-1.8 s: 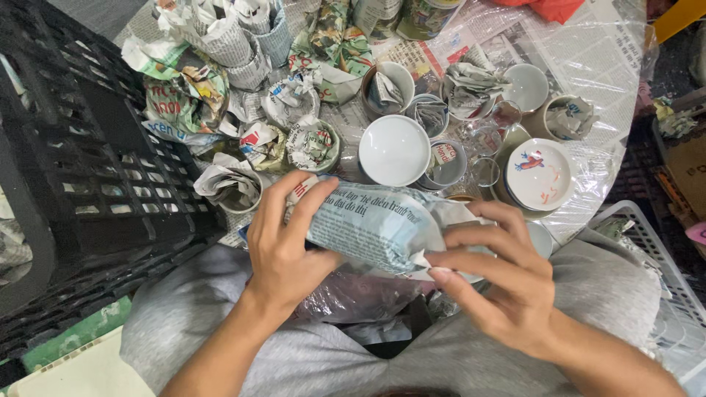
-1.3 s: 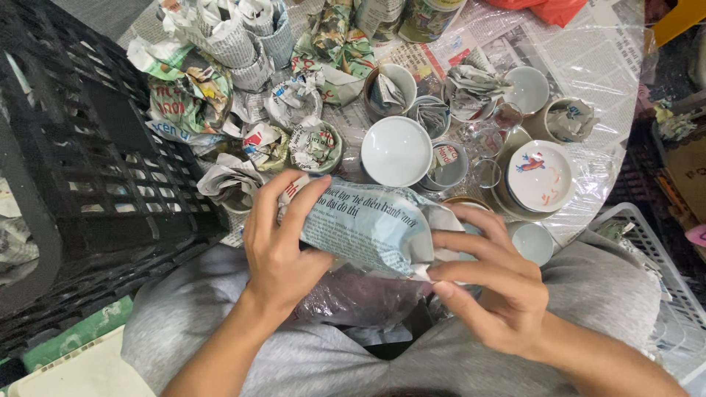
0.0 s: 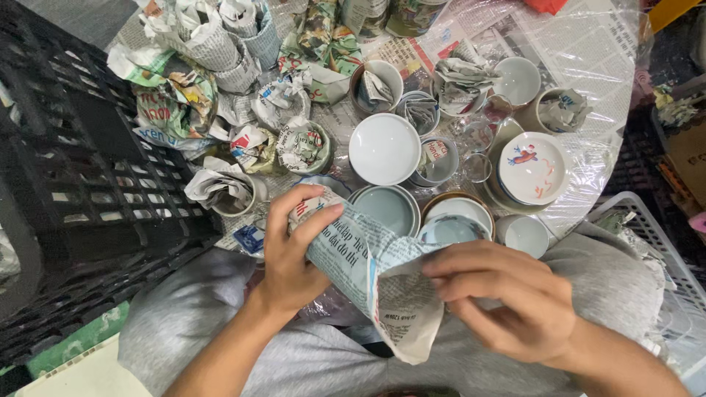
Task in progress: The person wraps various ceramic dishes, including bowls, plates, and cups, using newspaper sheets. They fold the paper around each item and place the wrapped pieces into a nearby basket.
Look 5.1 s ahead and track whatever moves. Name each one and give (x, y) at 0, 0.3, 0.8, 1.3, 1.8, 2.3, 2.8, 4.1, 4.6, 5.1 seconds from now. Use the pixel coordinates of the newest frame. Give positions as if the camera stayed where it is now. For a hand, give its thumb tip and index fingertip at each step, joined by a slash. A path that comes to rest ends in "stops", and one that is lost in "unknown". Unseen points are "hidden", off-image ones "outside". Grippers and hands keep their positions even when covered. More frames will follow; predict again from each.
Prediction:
clear drinking glass with red mark: hidden hidden hidden hidden (402, 254) (402, 234) (402, 236) (447, 202) (352, 90) (353, 101)
newspaper sheet with light blue panel: (370, 265) (377, 282) (405, 255) (411, 261) (419, 294) (418, 306) (413, 317) (395, 323) (379, 352) (385, 351)
left hand: (346, 242)/(338, 206) (357, 251)/(356, 229) (372, 286)/(349, 188) (341, 231)/(320, 162) (366, 289)/(352, 175) (359, 265)/(350, 203) (361, 268)/(352, 200) (381, 309)/(395, 253) (398, 323)/(414, 300) (376, 309)/(410, 292)
right hand: (445, 291)/(449, 283) (432, 289)/(425, 222) (449, 265)/(418, 208) (472, 239)/(451, 195) (457, 247)/(438, 240) (431, 241)/(421, 208) (435, 221)/(429, 203) (490, 171)/(485, 161) (378, 67)/(385, 63) (357, 75)/(368, 64)

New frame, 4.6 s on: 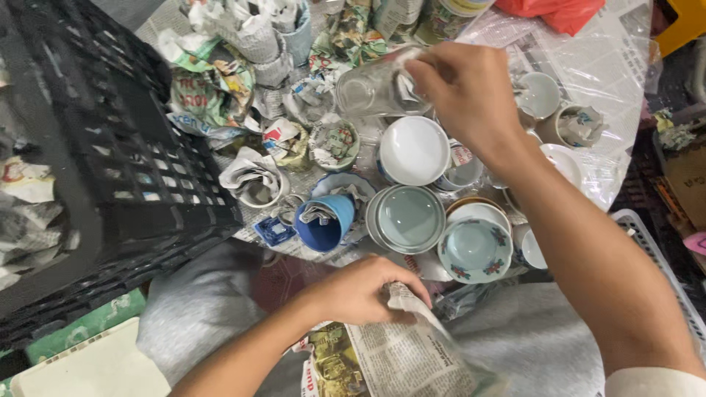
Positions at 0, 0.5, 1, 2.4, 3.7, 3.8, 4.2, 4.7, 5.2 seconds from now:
clear drinking glass with red mark: (383, 88) (373, 101) (364, 105) stops
newspaper sheet with light blue panel: (392, 353) (397, 352) (408, 347) (450, 273) (434, 303) (429, 299) (450, 318) (442, 340) (436, 276)
left hand: (412, 324)/(428, 302) (388, 309)/(424, 294) (406, 294)/(423, 273) (373, 257)/(374, 225) (326, 271)/(362, 270) (325, 269)/(360, 270) (318, 385)/(376, 331) (400, 371)/(434, 341) (408, 322)/(422, 234)
right hand: (411, 67)/(417, 65) (380, 74)/(392, 65) (369, 94)/(382, 78) (502, 214)/(531, 148) (525, 230)/(519, 225) (532, 240)/(525, 248) (533, 251)/(517, 270) (481, 277)/(450, 288) (462, 313)/(458, 211)

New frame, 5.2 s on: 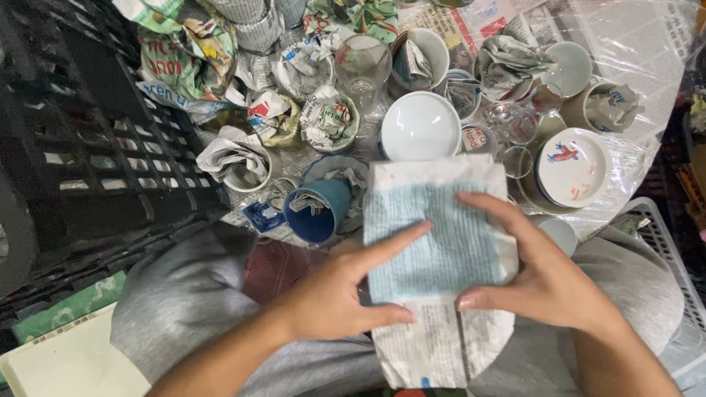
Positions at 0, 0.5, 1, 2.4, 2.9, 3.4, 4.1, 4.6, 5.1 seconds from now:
newspaper sheet with light blue panel: (438, 270) (437, 260) (437, 228) (445, 251) (440, 273) (439, 295) (425, 286) (409, 262) (396, 274)
left hand: (406, 319)/(424, 225) (412, 288)/(410, 200) (409, 279)/(400, 191) (395, 263)/(402, 246) (394, 278)/(415, 261) (396, 331)/(424, 308) (406, 299)/(430, 286) (394, 259)/(418, 263) (381, 252)/(384, 273)
right hand: (465, 309)/(465, 199) (468, 294)/(450, 224) (478, 252)/(484, 187) (466, 267)/(479, 248) (470, 278)/(462, 248) (459, 305)/(450, 278) (464, 297)/(436, 257) (397, 318)/(400, 276) (425, 320)/(399, 283)

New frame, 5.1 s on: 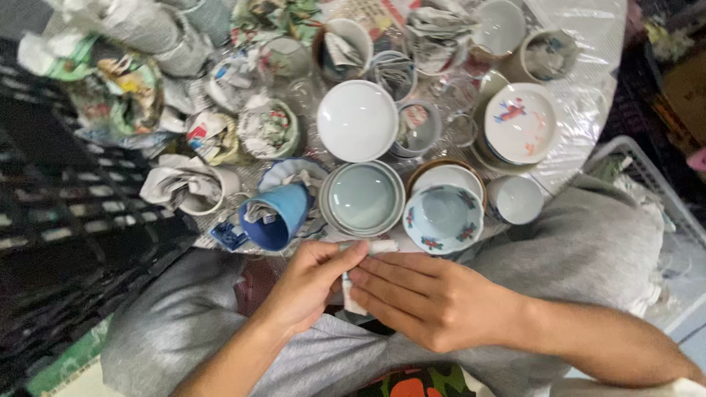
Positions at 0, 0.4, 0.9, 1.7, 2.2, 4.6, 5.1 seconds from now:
newspaper sheet with light blue panel: (364, 270) (503, 314) (666, 332) hidden hidden hidden hidden
newspaper sheet with green photo print: hidden hidden hidden hidden outside outside (335, 177)
left hand: (352, 250)/(360, 269) (400, 312)/(417, 255) (478, 341)/(483, 340) (453, 343)/(464, 327) (463, 338)/(473, 319) (265, 219)/(306, 197) (273, 193)/(326, 175)
right hand: (393, 312)/(356, 282) (541, 316)/(519, 302) (697, 339)/(703, 327) (629, 284)/(628, 273) (572, 251)/(575, 250) outside (324, 215)/(292, 219)

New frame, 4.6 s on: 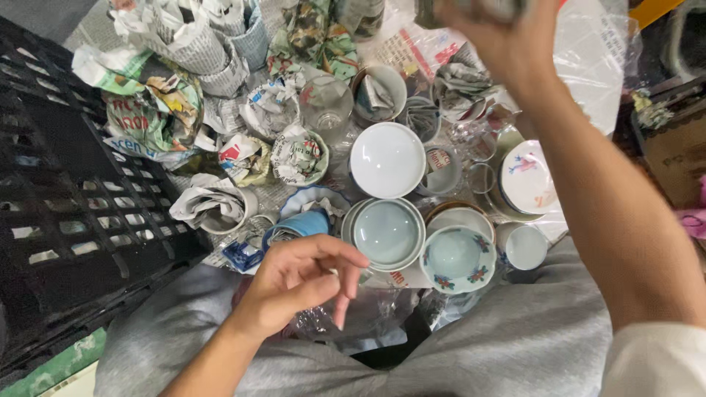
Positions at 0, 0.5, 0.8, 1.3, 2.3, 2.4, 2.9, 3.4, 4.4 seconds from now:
newspaper sheet with green photo print: (469, 11) (381, 238) (376, 255) (395, 267) (404, 325) (409, 324) (406, 330) (425, 366) (417, 362)
left hand: (333, 285)/(365, 262) (333, 254)/(377, 238) (364, 295)/(376, 246) (393, 349)/(382, 255) (386, 357)/(369, 273) (389, 362)/(369, 271) (384, 367)/(370, 275) outside/(407, 327) outside/(404, 330)
right hand: (458, 33)/(470, 6) (379, 281)/(355, 286) (393, 310)/(364, 330) (450, 372)/(454, 259) outside/(473, 387) outside/(474, 389) outside/(451, 365) outside/(470, 395) (505, 390)/(495, 386)

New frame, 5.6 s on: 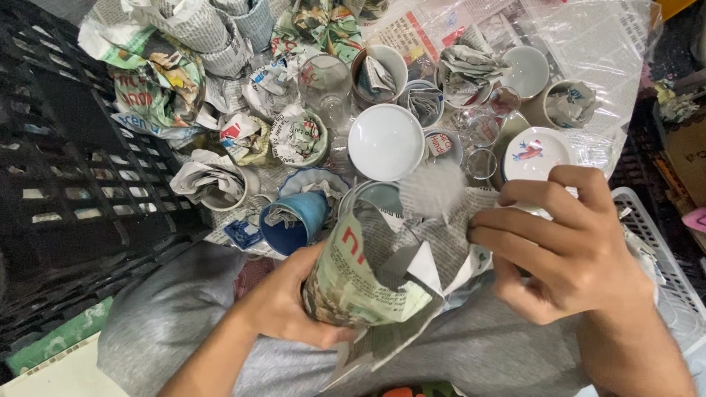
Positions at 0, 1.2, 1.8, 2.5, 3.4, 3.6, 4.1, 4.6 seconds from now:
newspaper sheet with green photo print: (392, 270) (366, 240) (362, 232) (364, 258) (383, 231) (366, 232) (316, 228) (314, 239)
tall clear drinking glass: hidden (330, 212) (324, 208) (316, 212) (317, 221) (333, 221) (347, 247) (386, 255)
left hand: (346, 340)/(369, 258) (304, 301)/(344, 243) (310, 291)/(333, 226) (275, 278)/(337, 236) (256, 235)/(333, 233) (271, 228)/(343, 231) (294, 216)/(361, 223) (317, 247)/(375, 261)
right hand: (505, 253)/(483, 232) (438, 223)/(441, 222) (456, 195)/(452, 185) (439, 241)/(417, 215) (450, 228)/(443, 196) (430, 234)/(431, 188) (381, 280)/(384, 229) (388, 267)/(396, 202)

